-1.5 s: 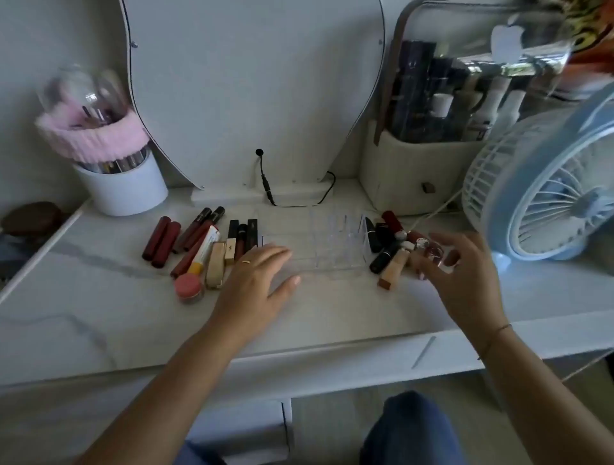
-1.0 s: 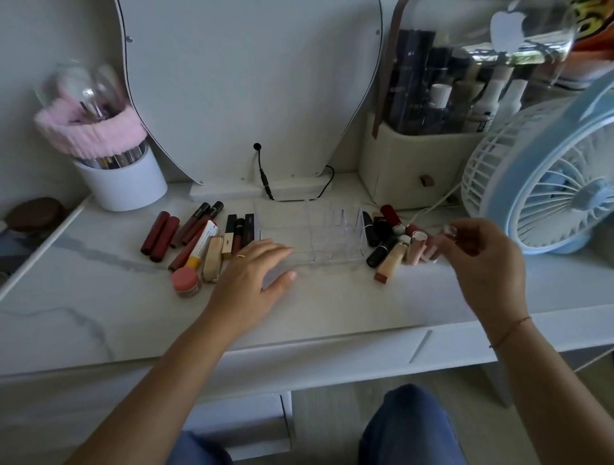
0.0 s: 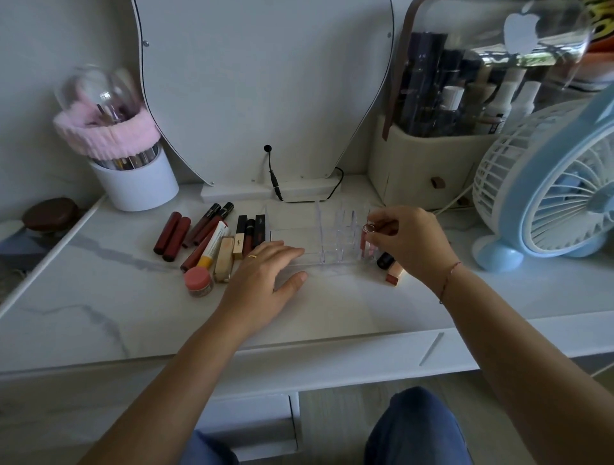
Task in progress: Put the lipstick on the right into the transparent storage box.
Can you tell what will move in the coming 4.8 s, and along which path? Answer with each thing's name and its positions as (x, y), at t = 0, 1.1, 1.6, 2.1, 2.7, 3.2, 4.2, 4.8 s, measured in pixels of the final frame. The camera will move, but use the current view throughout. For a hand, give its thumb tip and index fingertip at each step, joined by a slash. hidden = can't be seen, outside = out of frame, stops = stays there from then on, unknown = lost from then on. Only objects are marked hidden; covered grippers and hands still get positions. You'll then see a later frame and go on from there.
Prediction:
peach lipstick in clear case: hidden (399, 201) (351, 222) (352, 241) stops
beige-gold square lipstick: (395, 273) (395, 273) (395, 273) (395, 273) (401, 264) (393, 286) (342, 181) (326, 212)
right hand: (368, 230)/(367, 212) (398, 191)/(400, 169) (349, 213)/(347, 199) (369, 226)/(368, 205) (383, 280)/(403, 233) (399, 293)/(397, 269) (344, 175)/(346, 161) (320, 202)/(321, 193)

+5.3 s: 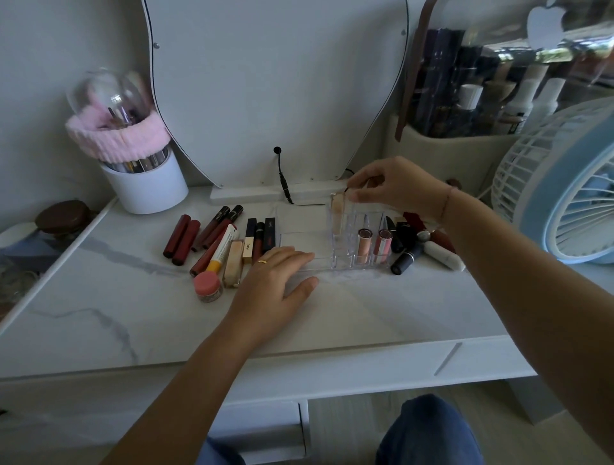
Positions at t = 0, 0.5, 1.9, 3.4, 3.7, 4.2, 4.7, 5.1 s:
glossy dark red lipstick: (413, 221) (413, 221) (358, 176) (366, 211) stops
white lip balm tube: (443, 256) (443, 256) (443, 256) (443, 256) (444, 260) (415, 211) (343, 238) (343, 242)
right hand: (347, 195)/(347, 187) (424, 215)/(421, 212) (365, 163)/(366, 148) (422, 235)/(421, 225) (430, 249)/(423, 236) (413, 192)/(411, 181) (336, 229)/(335, 215) (360, 213)/(361, 202)

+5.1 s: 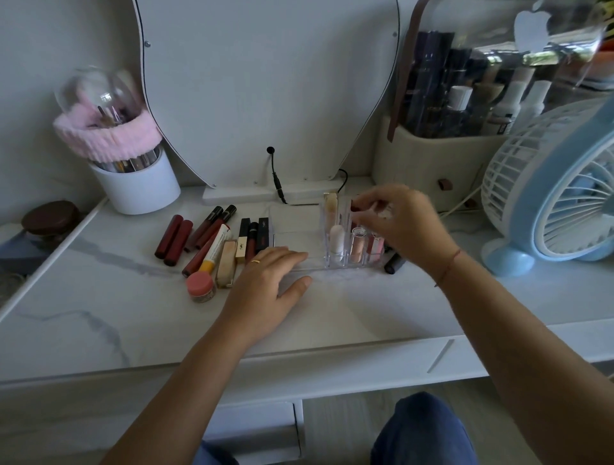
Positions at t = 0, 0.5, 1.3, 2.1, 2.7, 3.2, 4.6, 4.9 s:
rose-red lipstick with silver end: (437, 235) (436, 231) (373, 213) (370, 221) stops
black bullet-shaped lipstick: (394, 264) (394, 264) (394, 264) (394, 264) (410, 262) (407, 263) (354, 218) (353, 216)
right hand: (354, 213)/(355, 202) (430, 235)/(429, 227) (370, 205)/(368, 191) (395, 225)/(391, 217) (414, 267)/(401, 248) (416, 270)/(405, 254) (353, 210)/(348, 202) (394, 201)/(393, 195)

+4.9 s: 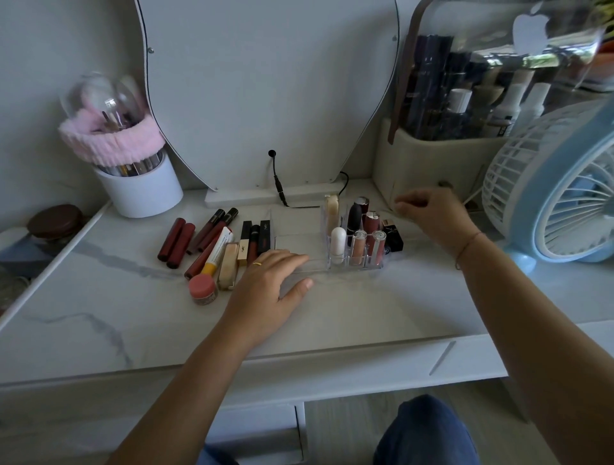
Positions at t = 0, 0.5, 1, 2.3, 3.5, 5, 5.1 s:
black and gold square lipstick: (392, 237) (396, 240) (401, 233) (337, 220) stops
black bullet-shaped lipstick: hidden hidden (387, 246) (387, 246) (411, 270) (343, 199) (343, 199)
left hand: (308, 277)/(306, 251) (308, 277)/(306, 251) (308, 277)/(306, 251) (307, 273)/(305, 247) (299, 265)/(293, 241) (302, 266)/(299, 250) (302, 265)/(299, 250)
right hand: (395, 203)/(393, 198) (380, 222)/(387, 229) (391, 213)/(394, 212) (385, 213)/(387, 210) (388, 254)/(392, 253) (342, 191)/(339, 185) (342, 190)/(339, 184)

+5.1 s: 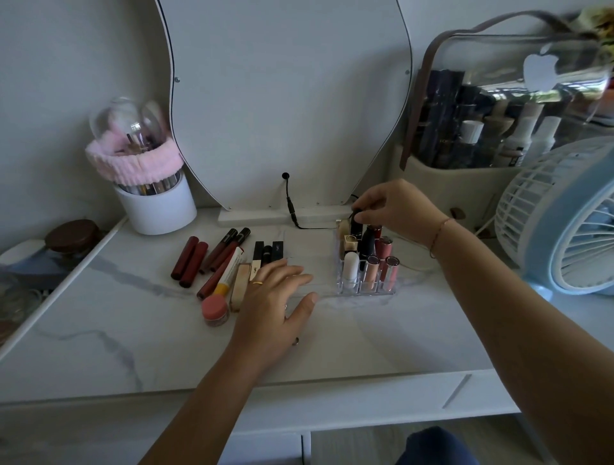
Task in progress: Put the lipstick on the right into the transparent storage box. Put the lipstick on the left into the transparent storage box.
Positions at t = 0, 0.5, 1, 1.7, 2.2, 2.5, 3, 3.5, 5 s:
long dark red lip tint tube: (185, 258) (185, 258) (185, 258) (185, 258) (183, 260) (179, 261) (224, 220) (276, 216) (291, 239)
left hand: (315, 290)/(312, 274) (315, 291)/(312, 274) (302, 282)/(301, 261) (176, 254)/(169, 251) (190, 255)/(178, 258) (187, 256)/(175, 259) (228, 219)/(229, 211) (281, 214)/(280, 206) (281, 234)/(274, 216)
right hand: (355, 215)/(352, 209) (355, 214)/(352, 213) (361, 200)/(360, 187) (289, 288)/(283, 284) (294, 286)/(286, 284) (300, 282)/(293, 279) (336, 278)/(335, 264) (360, 265)/(394, 232) (361, 270)/(383, 239)

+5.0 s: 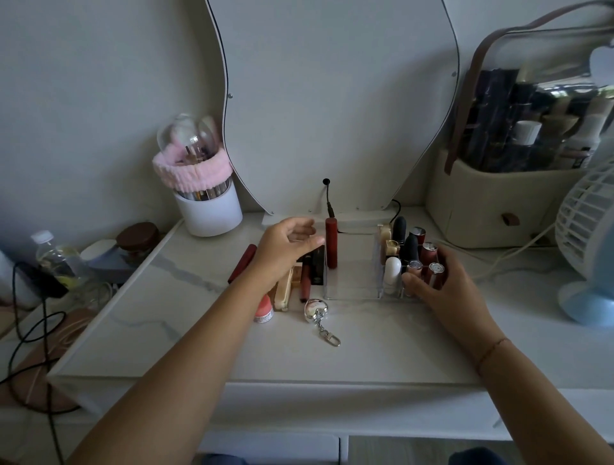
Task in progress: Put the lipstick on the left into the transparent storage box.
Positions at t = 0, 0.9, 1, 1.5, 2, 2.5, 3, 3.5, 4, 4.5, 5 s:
long dark red lip tint tube: (243, 264) (233, 264) (238, 249) (357, 206) (343, 241) stops
slim lip gloss with black cap: (262, 252) (262, 252) (262, 252) (262, 252) (262, 252) (262, 252) (262, 252) (262, 249) (259, 226) (371, 195) (354, 235)
left hand: (322, 238)/(316, 221) (248, 245)/(240, 248) (246, 229)/(240, 230) (358, 183)/(359, 171) (351, 225)/(351, 215) (348, 229)/(347, 212) (269, 216)/(265, 215) (275, 233)/(265, 233) (267, 208)/(264, 210) (370, 177)/(373, 154) (361, 214)/(363, 199)

